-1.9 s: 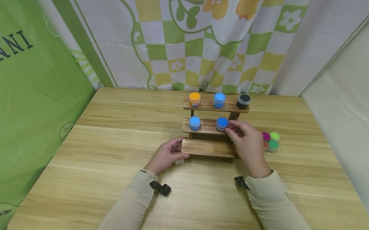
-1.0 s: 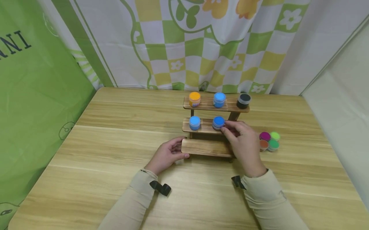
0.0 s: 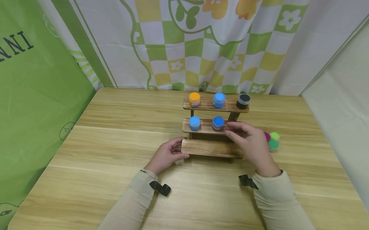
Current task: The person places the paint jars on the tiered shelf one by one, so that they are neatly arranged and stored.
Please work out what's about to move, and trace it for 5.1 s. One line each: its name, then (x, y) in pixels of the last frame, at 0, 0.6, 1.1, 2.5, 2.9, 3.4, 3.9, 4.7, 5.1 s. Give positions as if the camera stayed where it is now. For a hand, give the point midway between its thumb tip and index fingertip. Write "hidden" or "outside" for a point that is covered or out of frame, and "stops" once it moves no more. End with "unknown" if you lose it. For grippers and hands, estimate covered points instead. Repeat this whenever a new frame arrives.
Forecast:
right hand: (228, 128) (238, 128) (246, 127) (265, 125) (272, 125) (275, 127) (276, 128) (274, 132) (275, 131)

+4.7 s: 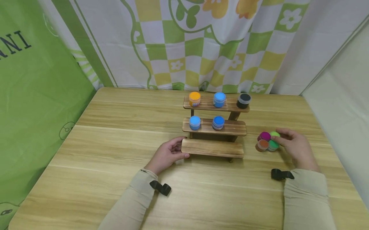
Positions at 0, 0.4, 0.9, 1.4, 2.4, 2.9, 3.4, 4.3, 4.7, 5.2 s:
lime green paint jar: (274, 136) (274, 136) (276, 135) (275, 135) (278, 133) (278, 130) (275, 128) (265, 128) (259, 128) (256, 127)
right hand: (275, 131) (275, 131) (275, 131) (275, 131) (279, 129) (279, 126) (276, 125) (266, 125) (261, 125) (258, 124)

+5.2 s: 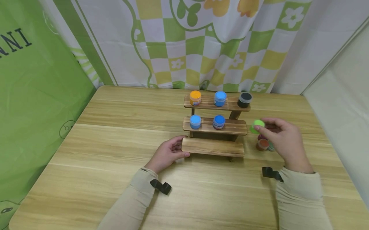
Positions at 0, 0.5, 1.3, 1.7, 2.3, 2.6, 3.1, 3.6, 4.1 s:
lime green paint jar: (257, 127) (254, 127) (249, 126) (246, 125) (244, 125) stops
right hand: (259, 124) (256, 124) (250, 123) (248, 122) (246, 122) (245, 122) (244, 121) (246, 122) (258, 123)

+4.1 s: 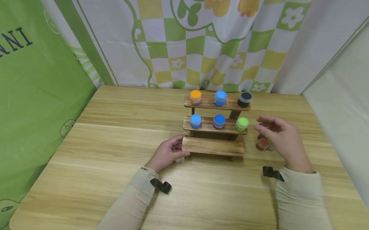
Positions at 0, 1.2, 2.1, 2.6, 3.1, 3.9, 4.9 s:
emerald green paint jar: (271, 146) (271, 146) (271, 146) (274, 144) (274, 144) (277, 141) (274, 139)
right hand: (258, 123) (275, 131) (275, 136) (273, 140) (272, 142) (276, 138) (275, 137)

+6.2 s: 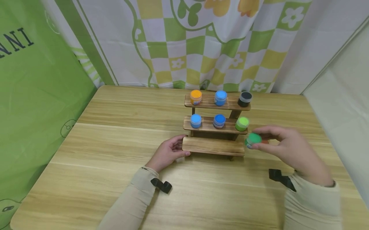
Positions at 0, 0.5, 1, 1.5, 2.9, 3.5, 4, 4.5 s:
emerald green paint jar: (253, 141) (235, 144) (221, 143) (212, 141) (195, 142) stops
right hand: (254, 139) (235, 142) (222, 142) (213, 140) (196, 141) (198, 142) (203, 144) (212, 149)

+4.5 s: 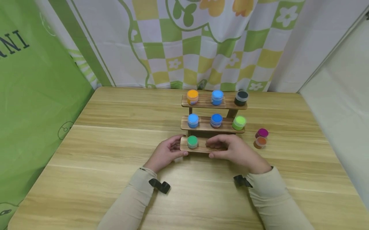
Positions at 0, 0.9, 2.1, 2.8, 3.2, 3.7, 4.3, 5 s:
right hand: (210, 149) (228, 148) (246, 140) (258, 125) (263, 125) (264, 126) (262, 130) (265, 127)

